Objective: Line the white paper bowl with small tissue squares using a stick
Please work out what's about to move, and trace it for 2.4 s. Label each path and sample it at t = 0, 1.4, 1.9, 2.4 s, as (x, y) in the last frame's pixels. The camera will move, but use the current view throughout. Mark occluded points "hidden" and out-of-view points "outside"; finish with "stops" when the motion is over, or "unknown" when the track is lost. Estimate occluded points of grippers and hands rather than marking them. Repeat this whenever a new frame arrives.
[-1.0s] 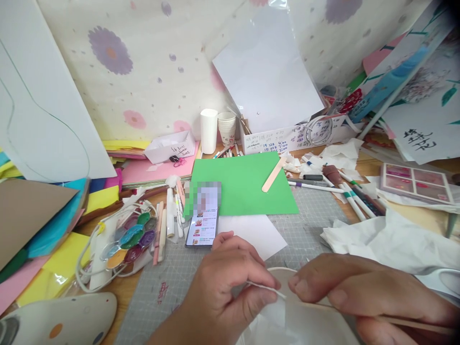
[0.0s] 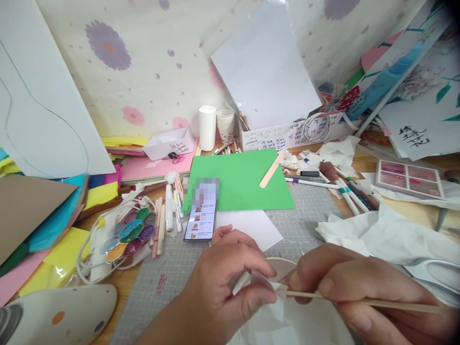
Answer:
thin wooden stick: (363, 302) hidden hidden (375, 298)
small white tissue square: (272, 302) hidden hidden (282, 295)

